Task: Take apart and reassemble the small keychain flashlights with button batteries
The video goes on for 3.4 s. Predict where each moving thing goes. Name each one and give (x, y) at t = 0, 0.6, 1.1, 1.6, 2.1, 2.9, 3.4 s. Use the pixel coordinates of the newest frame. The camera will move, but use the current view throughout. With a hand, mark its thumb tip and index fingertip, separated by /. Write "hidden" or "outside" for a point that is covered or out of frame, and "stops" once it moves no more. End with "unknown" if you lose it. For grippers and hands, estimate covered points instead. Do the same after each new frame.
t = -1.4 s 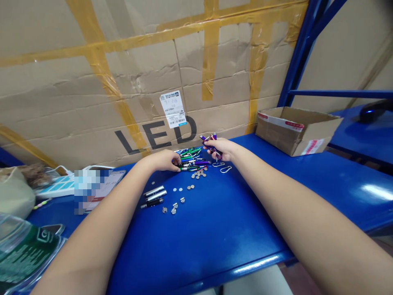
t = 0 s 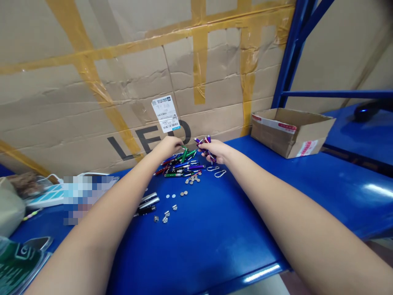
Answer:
bunch of purple and red keychain flashlights: (206, 147) (205, 147) (206, 147) (203, 145) (195, 147) stops
left hand: (181, 147)/(183, 148) (170, 150)/(176, 150) (184, 152)/(182, 154) (167, 156)/(166, 155) (188, 171)/(190, 166) (183, 171)/(180, 166) (180, 170)/(177, 167)
right hand: (198, 145)/(200, 148) (199, 146)/(200, 149) (199, 145)/(200, 148) (197, 148)/(198, 147) (191, 153)/(192, 151) (193, 150)/(195, 149) (194, 151)/(194, 149)

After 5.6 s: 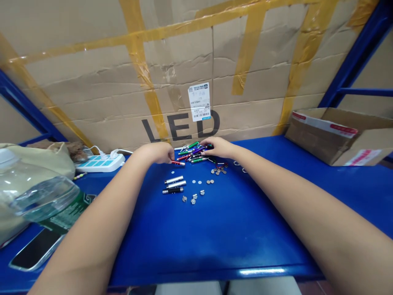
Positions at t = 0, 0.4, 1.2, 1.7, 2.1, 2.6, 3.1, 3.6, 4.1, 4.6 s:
red keychain flashlight: (177, 163) (178, 179) (195, 172) (201, 171) (198, 171) (195, 167) (196, 168) stops
silver button battery: hidden hidden (219, 172) (213, 166) (203, 169) hidden hidden hidden hidden hidden
silver button battery: hidden hidden hidden hidden (211, 182) (211, 182) (211, 182) (203, 166) hidden hidden
left hand: (171, 164)/(171, 165) (169, 180)/(175, 181) (193, 175)/(195, 173) (201, 176)/(203, 173) (201, 176)/(203, 173) (199, 172)/(199, 169) (199, 173)/(199, 170) stops
right hand: (203, 154)/(198, 146) (208, 137)/(203, 130) (221, 176)/(221, 175) (214, 170)/(213, 168) (205, 170)/(205, 167) (209, 171)/(207, 166) (214, 183)/(211, 182) (205, 167)/(204, 164) (213, 176)/(212, 173) (205, 186)/(205, 181)

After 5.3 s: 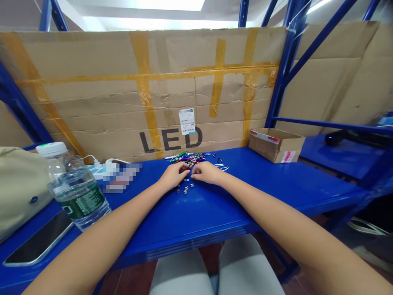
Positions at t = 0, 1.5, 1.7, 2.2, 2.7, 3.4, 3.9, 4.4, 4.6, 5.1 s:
right hand: (192, 176)/(192, 175) (211, 164)/(208, 163) (200, 173)/(197, 173) (191, 179)/(190, 181) (193, 163)/(193, 164) (199, 166)/(197, 168) (198, 177)/(198, 178) (199, 176)/(200, 178) (199, 176)/(199, 176) (201, 172)/(200, 175)

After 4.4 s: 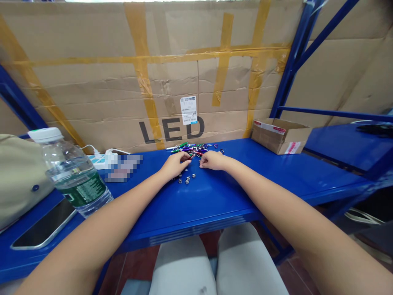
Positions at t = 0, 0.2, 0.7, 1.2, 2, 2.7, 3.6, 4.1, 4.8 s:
silver flashlight end cap: (194, 175) (194, 175) (194, 175) (194, 175) (194, 175) (194, 175) (196, 171) (198, 159) (198, 156)
silver button battery: hidden hidden (200, 168) (200, 167) (200, 164) (198, 159) hidden hidden hidden
right hand: (200, 167)/(201, 168) (201, 166)/(200, 167) (203, 162)/(201, 165) (201, 167)/(200, 167) (203, 164)/(201, 167) (199, 160)/(200, 163) (198, 172)/(196, 172) (200, 160)/(198, 161) (200, 156)/(200, 157)

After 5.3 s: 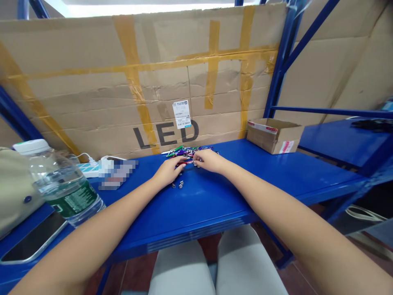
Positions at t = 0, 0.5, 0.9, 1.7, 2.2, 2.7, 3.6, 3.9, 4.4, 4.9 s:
red keychain flashlight: (187, 162) (187, 162) (186, 162) (188, 165) (183, 158) (186, 157) (187, 158) (185, 159) (177, 157) (180, 159)
left hand: (185, 164)/(188, 159) (184, 165)/(189, 162) (184, 165)/(189, 162) (183, 166)/(188, 166) (183, 161)/(186, 158) (182, 160)/(185, 158) (185, 160)/(189, 157) (185, 161)/(189, 158) (181, 155)/(183, 152) (182, 158)/(184, 155)
right hand: (196, 161)/(194, 163) (194, 162)/(195, 165) (195, 163)/(194, 163) (192, 167)/(195, 169) (189, 157)/(194, 164) (190, 153)/(193, 163) (190, 152)/(194, 164) (188, 156)/(194, 163) (213, 140)/(214, 145) (209, 158)/(207, 157)

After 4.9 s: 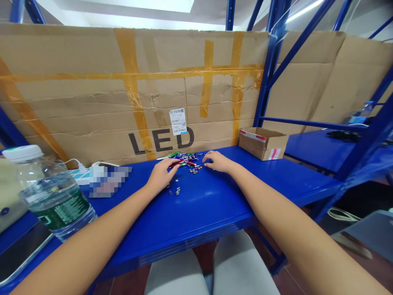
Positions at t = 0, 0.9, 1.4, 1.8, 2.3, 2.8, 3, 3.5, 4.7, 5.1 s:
red keychain flashlight: (177, 165) (179, 165) (181, 166) (181, 164) (183, 169) (185, 170) (185, 170) (181, 165) (183, 160) (179, 162)
silver carabiner clip: hidden hidden hidden (201, 161) (188, 170) (189, 171) (189, 169) (190, 165) stops
left hand: (179, 164)/(181, 161) (181, 167)/(184, 164) (182, 168)/(185, 164) (181, 166)/(184, 163) (185, 170)/(187, 167) (186, 172)/(185, 172) (186, 173)/(184, 173) (180, 165)/(180, 166) (179, 156)/(183, 162) (177, 160)/(179, 159)
right hand: (205, 164)/(202, 163) (205, 166)/(201, 167) (204, 166)/(205, 167) (202, 162)/(202, 163) (186, 170)/(188, 172) (189, 171)/(188, 174) (188, 170)/(190, 174) (190, 165)/(191, 170) (189, 158)/(188, 162) (191, 162)/(192, 166)

